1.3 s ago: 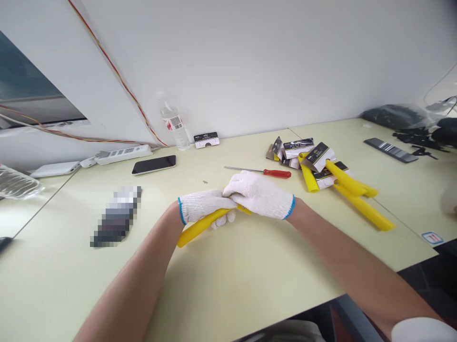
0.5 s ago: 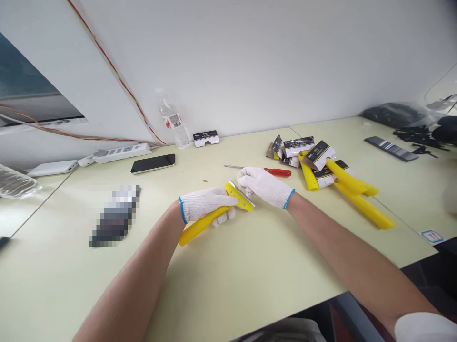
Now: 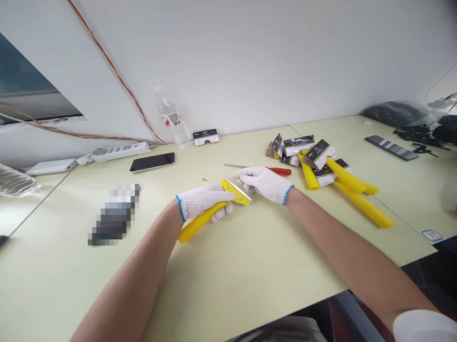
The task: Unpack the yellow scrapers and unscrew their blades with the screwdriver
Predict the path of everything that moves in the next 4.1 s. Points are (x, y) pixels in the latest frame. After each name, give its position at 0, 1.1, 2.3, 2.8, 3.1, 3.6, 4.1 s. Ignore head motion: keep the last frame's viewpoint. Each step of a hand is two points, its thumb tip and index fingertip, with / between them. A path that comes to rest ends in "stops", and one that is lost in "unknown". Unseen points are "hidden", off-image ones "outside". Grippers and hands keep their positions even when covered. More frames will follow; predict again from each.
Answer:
yellow scraper: (213, 210) (222, 192) (218, 205) stops
left hand: (235, 200)/(230, 208) (234, 176)/(237, 172) (245, 185)/(242, 194) (240, 192)/(237, 201) (244, 194)/(242, 202) (243, 190)/(238, 201) (243, 185)/(240, 183)
right hand: (240, 182)/(236, 179) (237, 170)/(236, 170) (239, 176)/(231, 180) (244, 180)/(240, 181) (250, 170)/(252, 189) (243, 177)/(244, 182) (247, 170)/(238, 177)

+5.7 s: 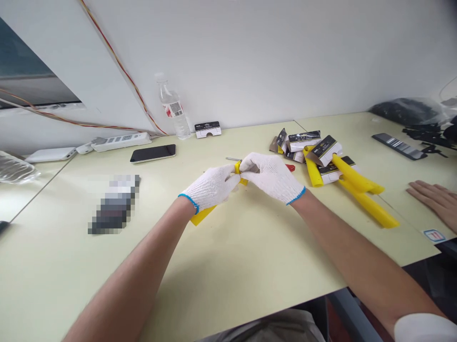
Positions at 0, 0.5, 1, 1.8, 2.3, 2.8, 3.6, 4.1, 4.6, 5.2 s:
yellow scraper: (218, 195) (228, 185) (237, 174) (240, 172) (243, 171) (242, 174) (188, 176) (192, 173) (193, 173) (197, 156)
red-handled screwdriver: (288, 167) (288, 167) (288, 167) (288, 167) (288, 167) (288, 167) (263, 160) (245, 167) stops
left hand: (237, 179)/(234, 187) (241, 182)/(234, 187) (239, 180)/(234, 185) (239, 179)/(235, 184) (241, 174)/(240, 184) (245, 173)/(246, 184) (202, 155)/(200, 158) (201, 154)/(198, 159) (203, 154)/(201, 158) (201, 155)/(201, 156)

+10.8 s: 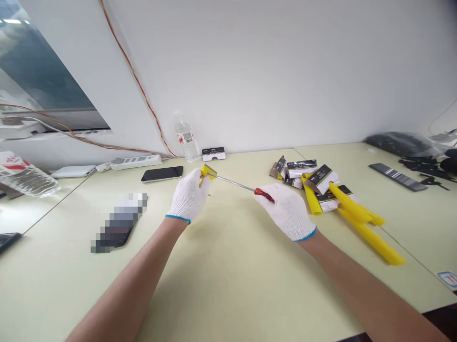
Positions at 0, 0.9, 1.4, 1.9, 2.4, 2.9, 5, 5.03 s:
yellow scraper: (204, 175) (206, 177) (206, 178) (204, 177) (207, 178) (204, 179) (192, 182) (193, 181)
red-handled screwdriver: (250, 189) (247, 202) (247, 198) (247, 192) (247, 199) (244, 196) (275, 193) (275, 193)
left hand: (206, 178)/(206, 181) (207, 180)/(206, 184) (207, 181)/(206, 186) (205, 180)/(205, 184) (206, 182)/(206, 185) (205, 181)/(206, 184) (186, 168)/(189, 167) (185, 168)/(187, 166)
right hand: (257, 195)/(259, 199) (248, 209)/(255, 219) (253, 199)/(255, 213) (252, 199)/(255, 204) (251, 200)/(256, 217) (250, 200)/(255, 209) unknown

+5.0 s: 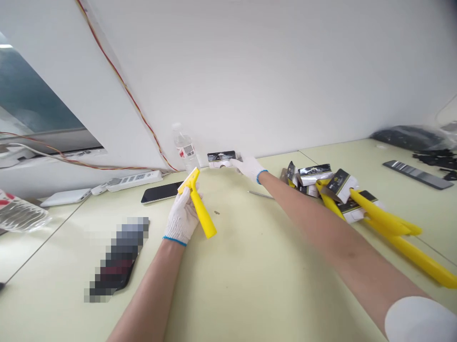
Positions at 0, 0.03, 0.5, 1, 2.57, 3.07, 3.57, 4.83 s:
yellow scraper: (198, 201) (199, 200) (200, 195) (231, 210) (254, 170) (262, 170) (266, 180) (266, 180)
black and white cardboard sleeve: hidden hidden (245, 233) (245, 226) (267, 164) (276, 166) hidden (273, 171)
yellow scraper: (366, 206) (366, 206) (366, 206) (366, 206) (366, 206) (369, 207) (304, 191) (251, 220)
black and white cardboard sleeve: (343, 185) (343, 185) (343, 185) (343, 185) (343, 185) (342, 188) (285, 166) (234, 203)
left hand: (190, 187)/(193, 184) (190, 186)/(191, 183) (187, 182)/(185, 179) (225, 194)/(216, 188) (266, 166)/(257, 171) (276, 166)/(271, 161) (239, 167)/(242, 178) (224, 192)/(220, 209)

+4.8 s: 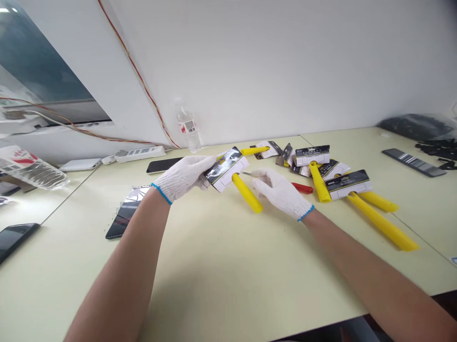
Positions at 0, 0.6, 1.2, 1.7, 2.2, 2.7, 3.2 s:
red-handled screwdriver: (297, 187) (297, 187) (297, 187) (297, 187) (297, 187) (282, 182) (264, 175)
yellow scraper: (241, 186) (240, 200) (222, 187) (207, 177) (236, 177) (195, 169) (210, 178)
black and white cardboard sleeve: (226, 169) (233, 180) (230, 186) (218, 149) stops
right hand: (251, 182)/(252, 180) (252, 185)/(256, 193) (247, 179)/(250, 192) (218, 191)/(218, 191) (236, 195)/(233, 198) (285, 189)/(295, 184) (268, 183)/(275, 192)

